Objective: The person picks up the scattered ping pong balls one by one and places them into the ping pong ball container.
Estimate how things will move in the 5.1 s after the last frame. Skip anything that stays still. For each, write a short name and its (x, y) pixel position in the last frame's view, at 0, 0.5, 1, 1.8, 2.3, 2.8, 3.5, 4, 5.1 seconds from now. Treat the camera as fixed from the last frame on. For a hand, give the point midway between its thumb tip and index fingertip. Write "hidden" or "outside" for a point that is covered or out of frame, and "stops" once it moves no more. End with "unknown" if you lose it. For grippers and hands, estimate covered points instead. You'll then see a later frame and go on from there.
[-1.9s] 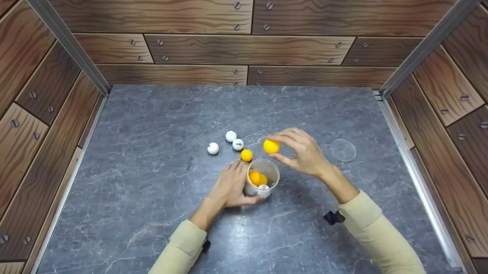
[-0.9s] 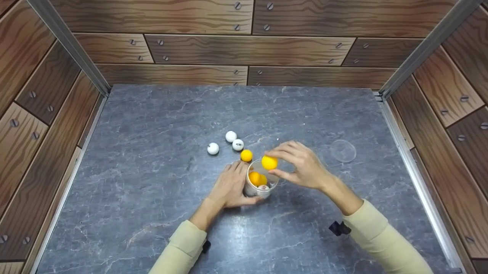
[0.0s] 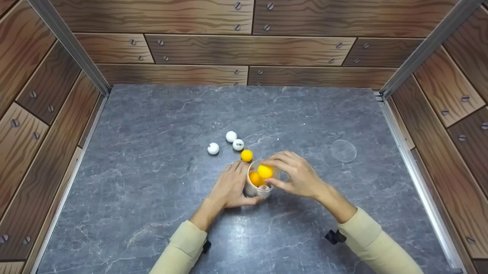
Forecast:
orange ping pong ball: (265, 171) (267, 181) stops
left hand: (264, 184) (264, 183) (265, 183) (265, 183) (265, 183) (264, 183) (255, 182) (242, 171) (225, 154)

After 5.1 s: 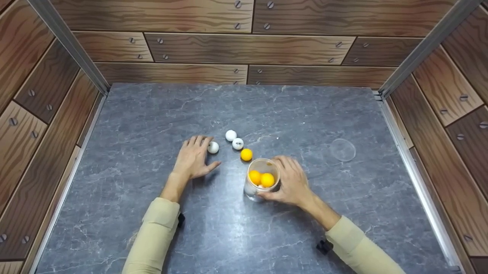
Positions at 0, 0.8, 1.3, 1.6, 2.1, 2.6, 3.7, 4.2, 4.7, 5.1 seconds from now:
white ping pong ball: (213, 148) (213, 148) (213, 148) (213, 148) (214, 148) (218, 148) (240, 154) (251, 162) (258, 170) (261, 174)
left hand: (224, 153) (222, 150) (222, 151) (223, 151) (224, 151) (227, 152) (249, 158) (258, 165) (267, 172) (270, 174)

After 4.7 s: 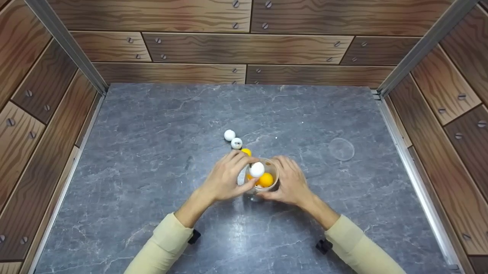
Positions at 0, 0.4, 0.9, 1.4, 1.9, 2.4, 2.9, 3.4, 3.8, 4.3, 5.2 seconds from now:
white ping pong ball: (257, 170) (259, 173) (257, 186) stops
left hand: (265, 172) (268, 174) (265, 172) (259, 164) (253, 159) (245, 156) (246, 156) (250, 159) (253, 159) stops

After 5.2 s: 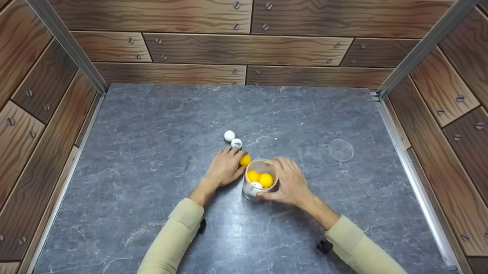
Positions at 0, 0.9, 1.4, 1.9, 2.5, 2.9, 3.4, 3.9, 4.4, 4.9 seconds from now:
orange ping pong ball: (245, 160) (243, 152) (244, 150) (248, 152) (256, 162) (260, 168) (261, 171) (253, 175) stops
left hand: (253, 162) (250, 156) (253, 154) (257, 156) (264, 164) (268, 170) (269, 173) (266, 172) (263, 168) (247, 153)

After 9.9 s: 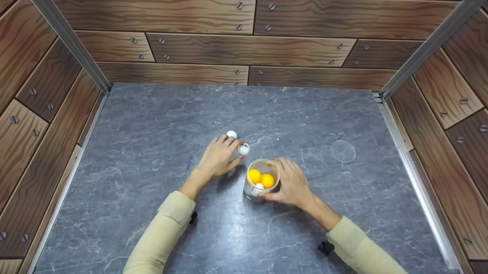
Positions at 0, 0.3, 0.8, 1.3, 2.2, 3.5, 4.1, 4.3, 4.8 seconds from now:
white ping pong ball with dark logo: (243, 149) (244, 149) (245, 149) (249, 148) (261, 161) (268, 179) (267, 184) stops
left hand: (251, 152) (251, 153) (252, 153) (256, 151) (267, 163) (273, 174) (275, 175) (275, 175) (270, 172)

